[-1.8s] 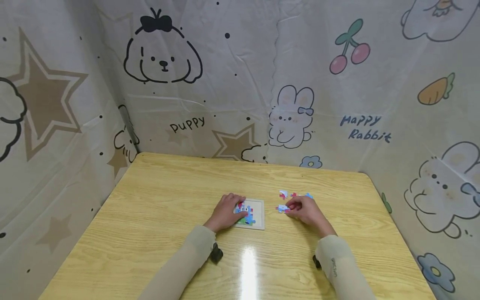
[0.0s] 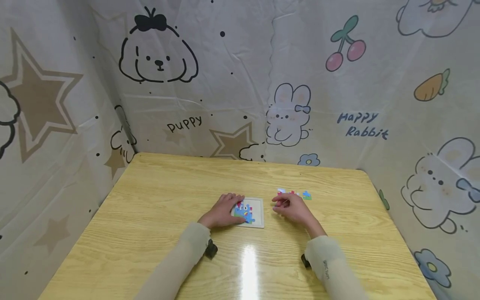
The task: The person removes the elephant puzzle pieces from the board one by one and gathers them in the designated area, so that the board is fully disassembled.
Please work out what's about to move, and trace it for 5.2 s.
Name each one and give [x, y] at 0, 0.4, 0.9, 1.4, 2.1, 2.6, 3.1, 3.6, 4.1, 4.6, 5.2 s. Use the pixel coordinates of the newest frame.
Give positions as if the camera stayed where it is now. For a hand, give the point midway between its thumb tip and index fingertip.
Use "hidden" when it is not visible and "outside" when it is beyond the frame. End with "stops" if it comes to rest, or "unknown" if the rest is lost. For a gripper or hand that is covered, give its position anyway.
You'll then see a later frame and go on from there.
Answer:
puzzle piece with elephant eye: [247, 208] [247, 208] [247, 208] [247, 209] [248, 209] [248, 209] [251, 208] [260, 207] [272, 207] [285, 207] [295, 206]
right hand: [272, 204] [254, 206] [249, 208] [249, 208] [249, 207] [250, 206] [254, 205] [262, 204] [273, 204] [287, 204] [295, 204]

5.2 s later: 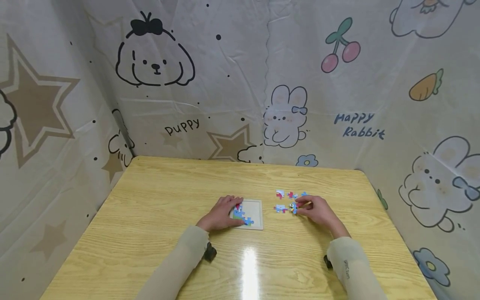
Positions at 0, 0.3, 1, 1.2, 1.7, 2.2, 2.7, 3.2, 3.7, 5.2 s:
right hand: [294, 205] [295, 206] [295, 206] [295, 206] [295, 206] [295, 206] [291, 204] [269, 209] [257, 214] [249, 220]

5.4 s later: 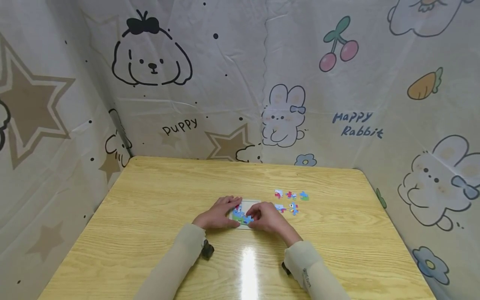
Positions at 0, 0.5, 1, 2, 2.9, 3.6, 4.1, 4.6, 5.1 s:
blue puzzle piece with green edge: [247, 220] [249, 217] [249, 216] [263, 209] [303, 207] [310, 209] stops
right hand: [247, 219] [249, 215] [251, 214] [265, 206] [302, 205] [309, 207] stops

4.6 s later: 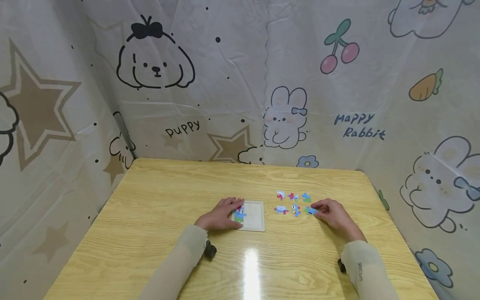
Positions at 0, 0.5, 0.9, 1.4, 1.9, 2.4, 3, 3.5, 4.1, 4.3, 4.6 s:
yellow and red puzzle piece: [241, 208] [241, 208] [241, 208] [241, 208] [241, 208] [240, 207] [241, 207] [241, 206] [246, 206] [250, 207] [254, 208]
right hand: [311, 209] [311, 208] [294, 196] [257, 200] [244, 207] [243, 208] [243, 207] [243, 206] [249, 206] [253, 207] [258, 209]

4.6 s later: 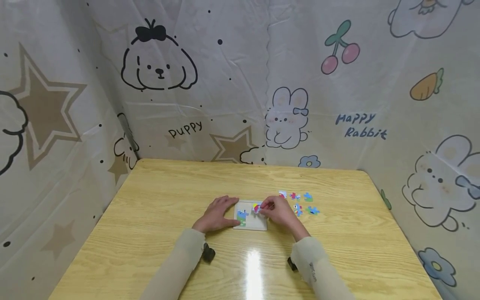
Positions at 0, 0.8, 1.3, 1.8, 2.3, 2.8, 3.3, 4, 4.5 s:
yellow and red puzzle piece: [257, 208] [275, 220] [281, 225] stops
right hand: [260, 208] [279, 220] [285, 225] [286, 226] [286, 227] [284, 222] [268, 214] [246, 208] [243, 210]

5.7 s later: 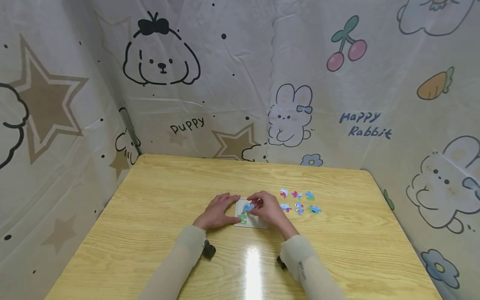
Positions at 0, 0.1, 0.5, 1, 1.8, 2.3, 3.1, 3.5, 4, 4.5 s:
light blue puzzle piece: [248, 208] [251, 207] [265, 208] [279, 215] [297, 224] [300, 225] [301, 226] [301, 226] [298, 228] hidden
right hand: [248, 205] [250, 205] [263, 206] [278, 212] [295, 221] [299, 222] [300, 224] [300, 225] [288, 214] [258, 209]

